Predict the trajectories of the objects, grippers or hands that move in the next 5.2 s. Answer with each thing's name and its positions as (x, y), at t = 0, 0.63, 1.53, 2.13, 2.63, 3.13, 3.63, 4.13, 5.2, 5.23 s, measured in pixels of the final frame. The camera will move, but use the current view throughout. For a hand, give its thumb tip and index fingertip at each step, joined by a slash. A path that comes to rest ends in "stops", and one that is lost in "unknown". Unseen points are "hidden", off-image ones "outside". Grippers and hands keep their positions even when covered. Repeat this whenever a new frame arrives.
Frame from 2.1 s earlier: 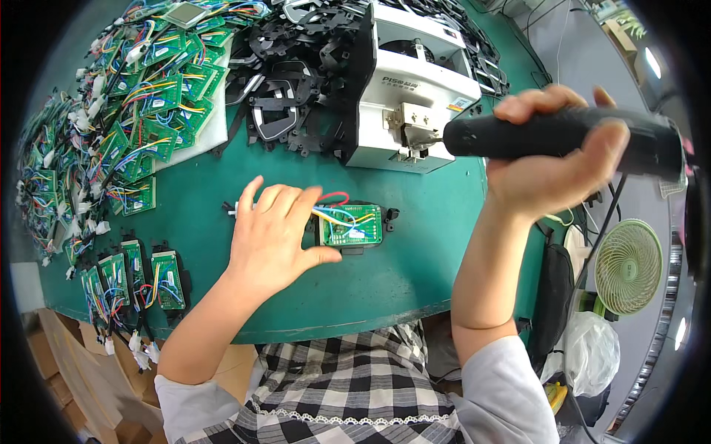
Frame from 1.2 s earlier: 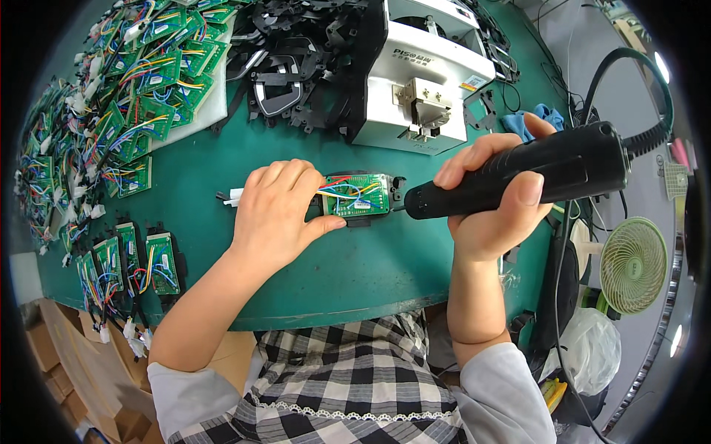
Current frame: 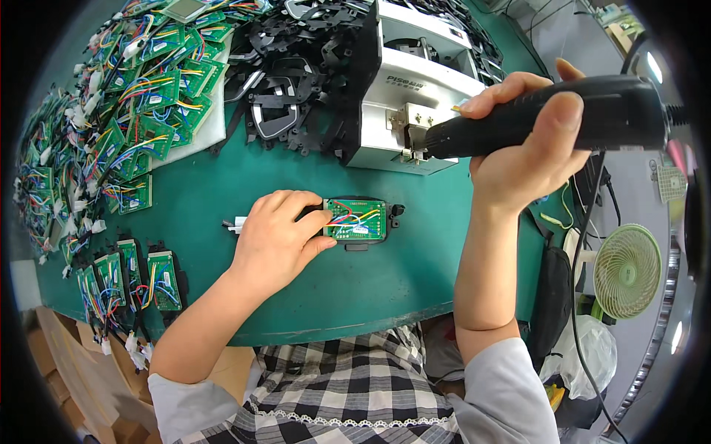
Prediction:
black electric screwdriver: (547, 118) (409, 110) (453, 113) (535, 127) (417, 174) (405, 190) (511, 164) (482, 162) (458, 160) (460, 161)
green circuit board on black bracket: (355, 220) (356, 222) (358, 222) (357, 222) (353, 226) (351, 223) (198, 210) hidden hidden hidden
left hand: (327, 244)/(325, 218) (330, 248)/(331, 221) (331, 244)/(329, 219) (325, 227)/(324, 216) (329, 225)/(324, 218) (328, 226)/(321, 216) (214, 252)/(177, 200) (199, 179)/(195, 160) (312, 106)/(321, 106) (292, 88)/(306, 90)
right hand: (583, 102)/(553, 54) (353, 120)/(386, 65) (405, 116)/(430, 70) (576, 109)/(533, 51) (388, 205)/(405, 102) (382, 246)/(385, 118) (569, 148)/(532, 107) (540, 142)/(498, 101) (399, 167)/(434, 116) (404, 168)/(438, 117)

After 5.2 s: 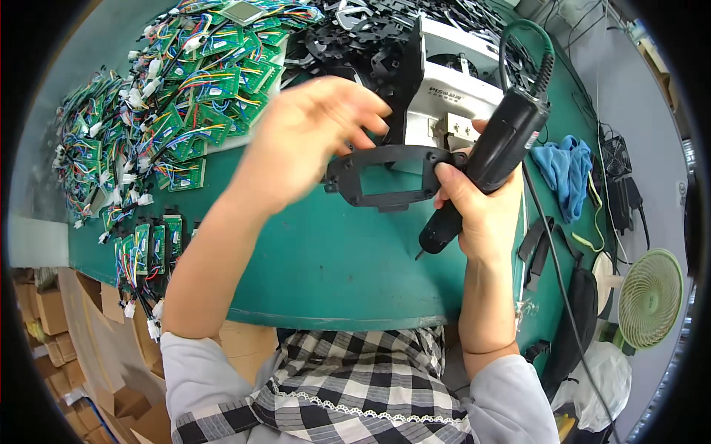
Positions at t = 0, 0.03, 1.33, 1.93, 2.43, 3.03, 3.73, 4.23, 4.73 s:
black electric screwdriver: (487, 166) (488, 168) (516, 182) (577, 191) (565, 130) (522, 182) (495, 185) (573, 132) (525, 191)
black plastic bracket: (391, 178) (387, 180) (377, 241) (377, 241) (377, 241) (383, 238) (383, 238) (378, 244) (382, 229)
green circuit board with wires: hidden hidden hidden (214, 48) (297, 162) (376, 239) (378, 238) (375, 243) (379, 227)
left hand: (359, 111)/(367, 111) (342, 94)/(354, 97) (337, 188)/(339, 166) (207, 78)/(193, 33) (286, 190)/(284, 135) (372, 266)/(370, 222) (373, 266)/(369, 222) (349, 271)/(348, 221) (355, 256)/(352, 212)
right hand: (433, 169)/(467, 126) (438, 171)/(470, 127) (493, 159)/(526, 124) (614, 190)/(617, 135) (573, 98)/(592, 78) (526, 177)/(536, 117) (461, 198)/(480, 121) (587, 108)/(591, 74) (534, 191)/(534, 129)

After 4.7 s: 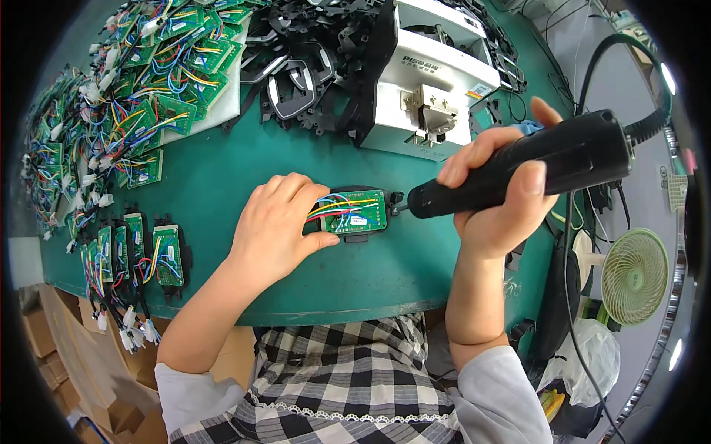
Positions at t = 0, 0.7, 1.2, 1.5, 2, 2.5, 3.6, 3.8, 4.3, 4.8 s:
black electric screwdriver: (520, 166) (492, 194) (575, 110) (556, 107) (428, 102) (427, 109) (455, 159) (423, 155) (417, 172) (530, 166)
black plastic bracket: (357, 212) (356, 214) (365, 216) (362, 215) (363, 217) (364, 217) (360, 222) (359, 223) (357, 227) (136, 198)
green circuit board with wires: (353, 211) (353, 212) (362, 215) (360, 213) (362, 214) (362, 214) (359, 216) (358, 217) (355, 219) (140, 188)
left hand: (328, 243)/(323, 195) (328, 243)/(323, 195) (335, 242)/(331, 202) (333, 240)/(329, 209) (335, 237)/(331, 211) (333, 237)/(331, 210) (331, 218)/(330, 207) (330, 218)/(329, 205) (323, 217)/(326, 208) (145, 216)/(116, 186)
right hand: (537, 165)/(525, 102) (470, 223)/(479, 125) (614, 93)/(594, 52) (580, 85)/(566, 45) (387, 90)/(406, 47) (377, 126)/(392, 59) (469, 167)/(454, 72) (397, 175)/(415, 81) (382, 217)/(413, 85) (586, 153)/(553, 111)

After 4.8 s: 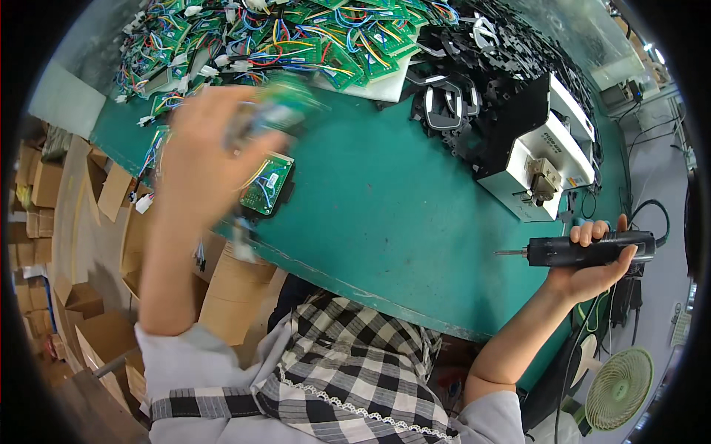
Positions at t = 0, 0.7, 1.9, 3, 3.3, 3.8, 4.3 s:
black electric screwdriver: (589, 249) (573, 238) (588, 259) (633, 225) (632, 211) (608, 253) (598, 259)
black plastic bracket: hidden (439, 95) (450, 253) (450, 253) (450, 253) (450, 253) (460, 249)
green circuit board with wires: hidden hidden hidden (437, 235) (435, 228) (434, 233) (450, 241)
left hand: (266, 135)/(248, 91) (410, 100)/(420, 98) (367, 109)/(366, 89) (433, 237)/(438, 213) (412, 249)/(439, 207) (415, 249)/(435, 213) (431, 259)/(450, 220)
right hand: (631, 252)/(619, 213) (615, 234)/(601, 201) (627, 260)/(617, 228) (663, 220)/(659, 196) (652, 194)/(652, 175) (649, 262)/(638, 217) (635, 268)/(626, 225)

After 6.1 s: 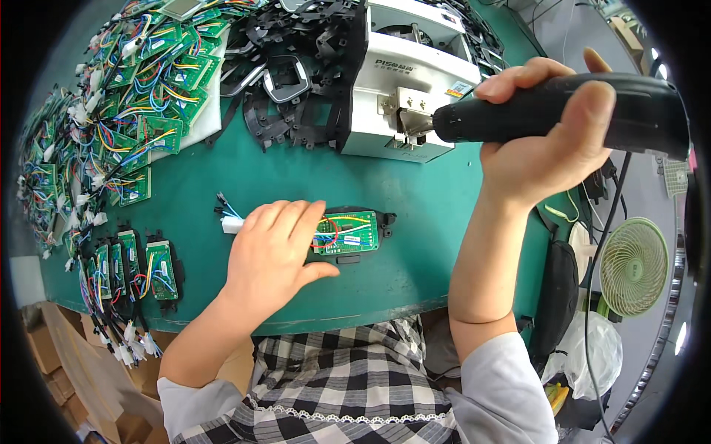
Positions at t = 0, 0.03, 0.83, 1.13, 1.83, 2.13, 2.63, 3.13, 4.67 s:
black electric screwdriver: (559, 112) (556, 109) (491, 188) (485, 186) (469, 196) (530, 142) (538, 101) (428, 117) (452, 158)
black plastic bracket: (349, 234) (348, 234) (346, 220) (345, 220) (345, 219) (348, 220) stops
green circuit board with wires: (345, 233) (345, 233) (344, 217) (343, 217) (343, 216) (345, 218) stops
left hand: (331, 274)/(323, 208) (326, 271)/(318, 208) (324, 247)/(310, 210) (324, 248)/(311, 210) (323, 248)/(313, 210) (326, 249)/(317, 211) (326, 250)/(322, 217) (330, 248)/(325, 217) (321, 231)/(325, 213)
right hand: (606, 96)/(580, 50) (595, 88)/(572, 45) (482, 196)/(482, 119) (480, 196)/(477, 122) (434, 249)/(437, 129) (570, 133)/(545, 73) (562, 66)/(546, 33) (400, 94)/(415, 51) (492, 154)/(453, 67)

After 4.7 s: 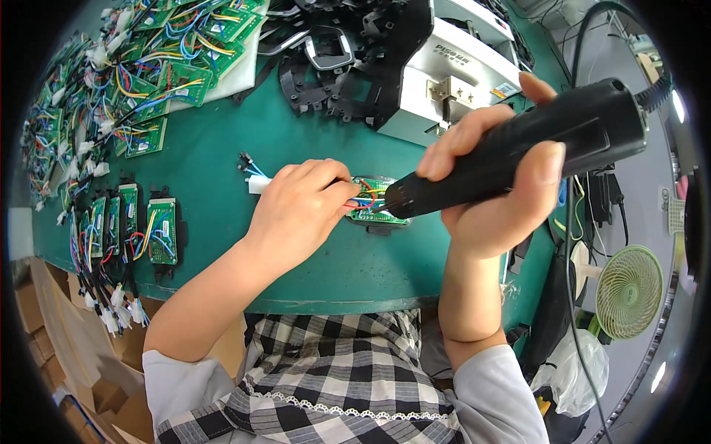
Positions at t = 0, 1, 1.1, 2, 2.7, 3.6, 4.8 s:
black electric screwdriver: (517, 150) (534, 166) (534, 167) (532, 173) (540, 187) (538, 185) (549, 176)
black plastic bracket: (380, 205) (389, 204) (388, 206) (130, 235) stops
green circuit board with wires: (378, 201) (390, 199) (391, 201) (127, 236) stops
black plastic bracket: hidden hidden hidden (304, 84) (317, 110) (365, 208) (365, 208)
left hand: (345, 210)/(353, 192) (362, 226)/(366, 187) (361, 225)/(364, 187) (105, 253)/(94, 227) (306, 53)/(318, 42) (310, 179)/(309, 134) (348, 250)/(355, 208)
right hand: (567, 150)/(521, 70) (617, 170)/(573, 99) (617, 168)/(574, 99) (592, 166)/(560, 124) (596, 188)/(570, 143) (588, 179)/(563, 143) (593, 170)/(572, 134)

